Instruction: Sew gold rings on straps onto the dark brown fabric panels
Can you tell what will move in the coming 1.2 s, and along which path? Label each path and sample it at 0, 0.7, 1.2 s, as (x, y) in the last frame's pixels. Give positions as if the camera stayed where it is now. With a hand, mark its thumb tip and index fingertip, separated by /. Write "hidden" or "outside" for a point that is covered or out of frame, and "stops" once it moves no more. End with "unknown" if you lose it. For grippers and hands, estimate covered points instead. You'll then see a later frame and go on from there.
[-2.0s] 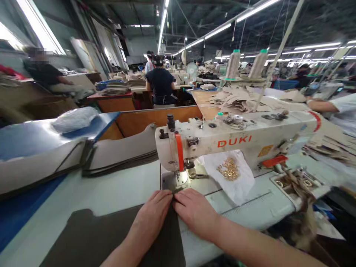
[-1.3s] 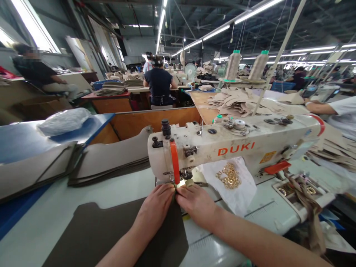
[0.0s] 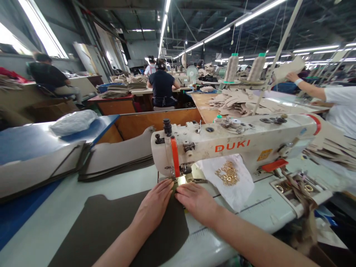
dark brown fabric panel: (120, 230) (122, 222) (123, 222)

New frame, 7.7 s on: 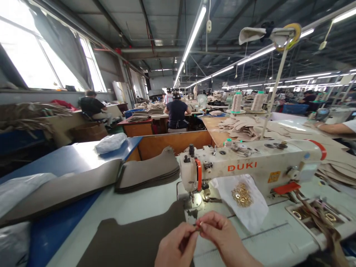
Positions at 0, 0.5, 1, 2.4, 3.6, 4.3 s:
short dark brown strap: (196, 228) (188, 229) (188, 231) (185, 241) (187, 246) (187, 248)
gold ring: (199, 224) (191, 225) (190, 228) (187, 241) (185, 248) (185, 249)
right hand: (201, 225)/(201, 223) (191, 229)/(191, 229) (190, 230)/(193, 231) (188, 242)/(189, 237) (190, 253)/(192, 254) (186, 257)/(191, 250)

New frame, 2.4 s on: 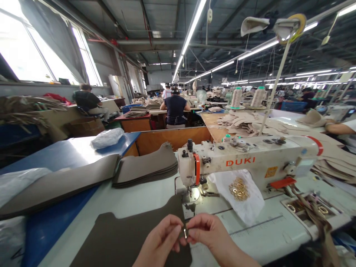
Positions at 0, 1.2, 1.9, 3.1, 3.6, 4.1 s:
dark brown fabric panel: (132, 239) (132, 239) (132, 239) (132, 239) (142, 239) (143, 245)
short dark brown strap: (183, 233) (185, 238) (184, 240) (187, 233) (190, 215) (189, 210)
gold ring: (185, 233) (183, 240) (182, 241) (185, 234) (186, 216) hidden
left hand: (182, 227)/(183, 231) (179, 247)/(179, 244) unknown
right hand: (186, 234)/(187, 229) (187, 245)/(190, 245) (184, 248)/(188, 242) (191, 236)/(186, 242) (194, 219)/(192, 221) (189, 213)/(188, 216)

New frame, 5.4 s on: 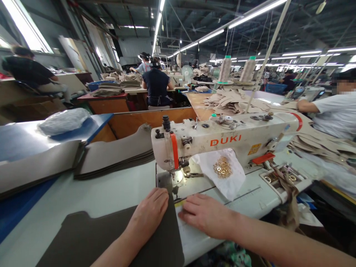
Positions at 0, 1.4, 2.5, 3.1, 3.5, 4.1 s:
dark brown fabric panel: (112, 240) (115, 236) (110, 240) (124, 217) (125, 212) (126, 214)
short dark brown strap: (171, 196) (173, 198) (173, 191) (174, 179) stops
left hand: (166, 198)/(170, 202) (167, 199)/(172, 202) (163, 199)/(172, 199) (169, 180)/(175, 183) (169, 178)/(174, 180) (170, 178)/(174, 179)
right hand: (186, 220)/(181, 216) (172, 224)/(169, 220) (173, 209)/(172, 208) (176, 191)/(176, 191) stops

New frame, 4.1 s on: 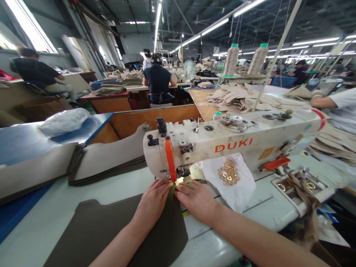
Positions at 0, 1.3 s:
left hand: (169, 186)/(175, 185) (165, 192)/(173, 186)

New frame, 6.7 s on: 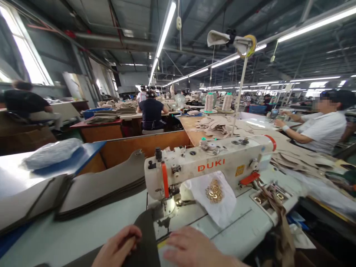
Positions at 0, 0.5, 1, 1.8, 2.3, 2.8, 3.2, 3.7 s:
short dark brown strap: (134, 240) (146, 232) (146, 232) (159, 241) (159, 246) (155, 252) (150, 259) outside
gold ring: hidden hidden hidden (166, 239) (164, 244) (159, 254) (156, 255) (154, 266)
left hand: (139, 237)/(141, 240) (144, 236)/(146, 235) (144, 236)/(147, 235) (154, 248)/(155, 253) (155, 254)/(155, 260) (157, 259)/(152, 265) (146, 249)/(149, 259) (156, 266)/(151, 266)
right hand: outside/(164, 262) (211, 190)/(209, 194) (207, 190)/(208, 192) (166, 242)/(165, 243) (162, 248)/(162, 249) (160, 252)/(160, 248) (154, 260)/(157, 255) outside/(156, 265)

